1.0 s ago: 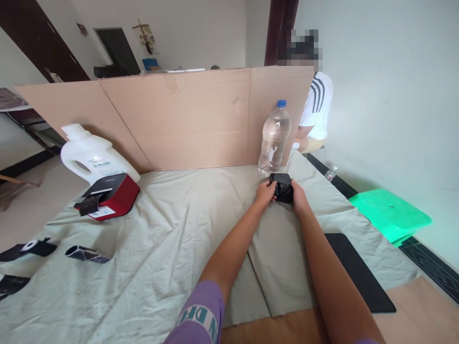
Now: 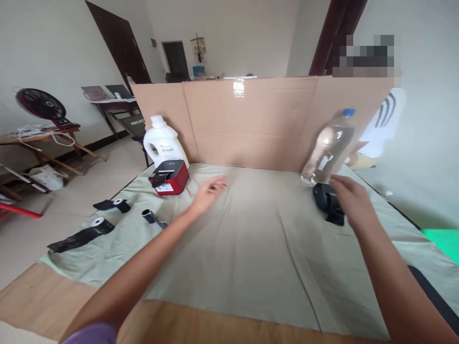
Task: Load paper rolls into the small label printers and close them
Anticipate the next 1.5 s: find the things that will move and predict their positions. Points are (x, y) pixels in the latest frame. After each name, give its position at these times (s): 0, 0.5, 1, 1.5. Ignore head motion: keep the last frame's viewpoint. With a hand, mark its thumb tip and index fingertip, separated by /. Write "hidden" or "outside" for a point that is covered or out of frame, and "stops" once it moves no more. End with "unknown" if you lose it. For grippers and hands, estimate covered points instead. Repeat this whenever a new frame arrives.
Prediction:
red and black label printer: (170, 178) (170, 176) (202, 178) (239, 197)
left hand: (222, 188)/(223, 180) (153, 177)/(158, 179) (187, 185)/(188, 179) (225, 202)/(226, 191)
right hand: (326, 183)/(324, 179) (169, 191)/(181, 171) (196, 197)/(217, 168) (236, 216)/(254, 189)

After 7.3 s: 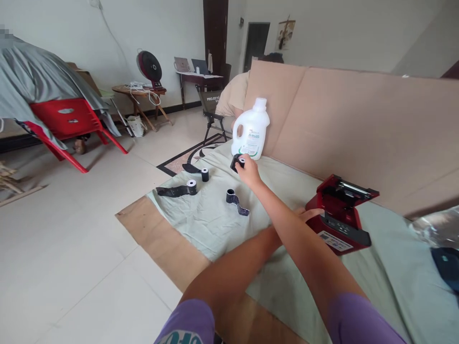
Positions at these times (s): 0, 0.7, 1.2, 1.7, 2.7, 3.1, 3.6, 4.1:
red and black label printer: (337, 222) (337, 223) (341, 224) (352, 231) (346, 226) (341, 224) stops
thin black paper roll: (232, 197) (235, 198) (348, 216) (337, 214) hidden hidden hidden hidden
black paper roll with white core: (239, 162) (234, 177) stops
left hand: (313, 232)/(321, 211) (303, 224)/(319, 207) (310, 222)/(319, 210) (348, 237)/(351, 227) (339, 211)/(349, 202) (322, 208)/(319, 195) stops
right hand: (237, 164)/(237, 160) (232, 199)/(232, 198) (360, 210)/(352, 207) (337, 207)/(331, 208) (362, 225)/(359, 204) (363, 225)/(349, 204) (365, 226)/(351, 206) (361, 227)/(353, 207)

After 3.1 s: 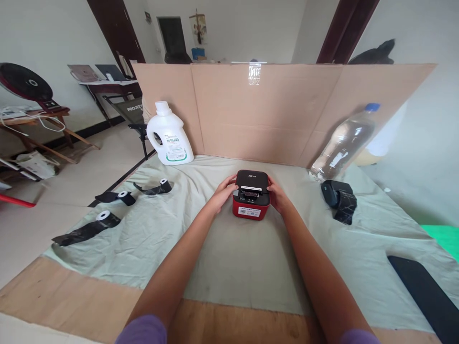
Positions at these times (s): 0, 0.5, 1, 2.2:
left hand: (237, 187)/(238, 176) (237, 186)/(239, 179) (238, 188)/(239, 178) (170, 187)/(166, 182)

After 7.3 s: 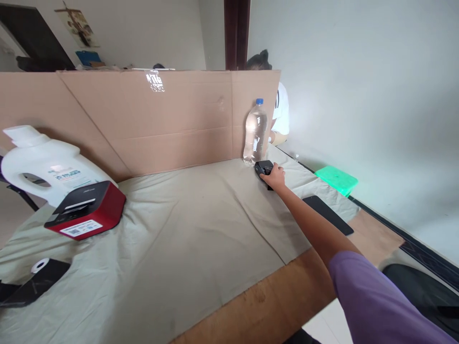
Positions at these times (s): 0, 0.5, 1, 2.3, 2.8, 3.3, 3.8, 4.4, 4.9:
small black label printer: (264, 170) (239, 182) (200, 198) (200, 205) stops
right hand: (261, 175)/(271, 166) (234, 190)/(248, 177) (190, 207)/(209, 195) (209, 203)/(207, 193) (208, 203)/(208, 193) (209, 203)/(208, 193) (209, 203)/(209, 193) (209, 203)/(207, 193) (211, 197)/(206, 193)

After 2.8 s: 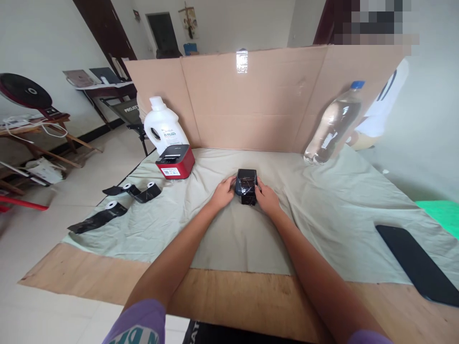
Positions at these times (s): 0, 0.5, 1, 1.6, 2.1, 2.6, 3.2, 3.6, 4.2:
black paper roll with glossy tail: hidden hidden hidden hidden hidden (248, 180) (247, 178) (235, 173) (205, 163)
left hand: (233, 192)/(238, 179) (233, 194)/(239, 179) (231, 190)/(236, 177) (233, 189)/(237, 177) (235, 189)/(236, 176) (233, 189)/(236, 177) (232, 188)/(236, 177) (211, 165)/(212, 158) (205, 161)/(210, 157)
right hand: (255, 186)/(257, 177) (256, 185)/(257, 177) (256, 186)/(257, 177) (256, 186)/(255, 177) (260, 180)/(255, 176) (256, 160)/(250, 164) (246, 175)/(248, 173) unknown

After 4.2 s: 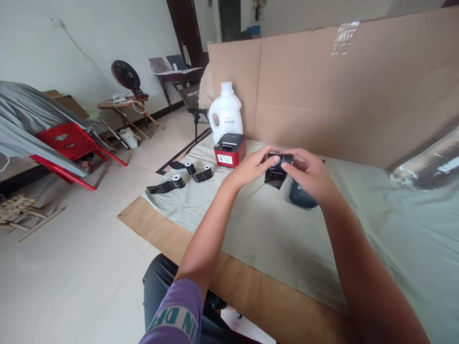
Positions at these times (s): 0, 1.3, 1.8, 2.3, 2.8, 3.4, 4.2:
black paper roll with glossy tail: (280, 161) (207, 178) (204, 182) stops
black paper roll with long tail: (178, 182) (178, 182) (178, 182) (204, 170) (315, 180) (306, 184) hidden
left hand: (280, 160)/(282, 155) (247, 179)/(247, 184) unknown
right hand: (283, 161)/(280, 155) (205, 180)/(207, 175) (181, 178)/(181, 169) (202, 170)/(200, 159) (319, 176)/(312, 173) (309, 178)/(311, 171) (306, 183)/(308, 172)

